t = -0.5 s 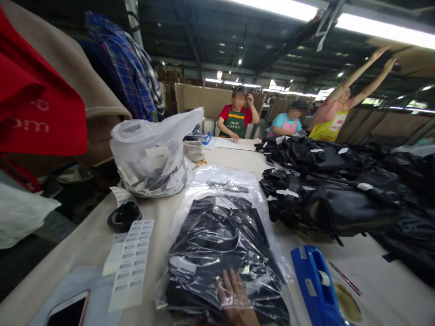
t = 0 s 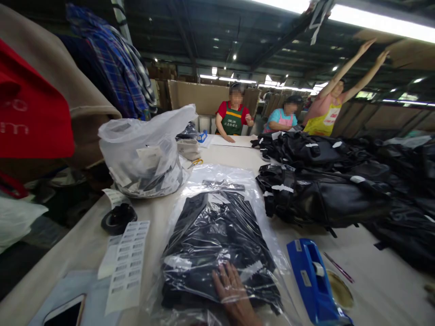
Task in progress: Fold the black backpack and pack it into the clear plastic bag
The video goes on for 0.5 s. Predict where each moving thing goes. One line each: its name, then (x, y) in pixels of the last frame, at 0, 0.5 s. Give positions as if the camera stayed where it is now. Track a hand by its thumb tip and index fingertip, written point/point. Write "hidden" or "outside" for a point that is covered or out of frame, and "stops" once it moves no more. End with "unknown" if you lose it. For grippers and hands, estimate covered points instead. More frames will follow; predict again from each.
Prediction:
right hand: (218, 287)/(211, 273) (291, 324)/(305, 318)

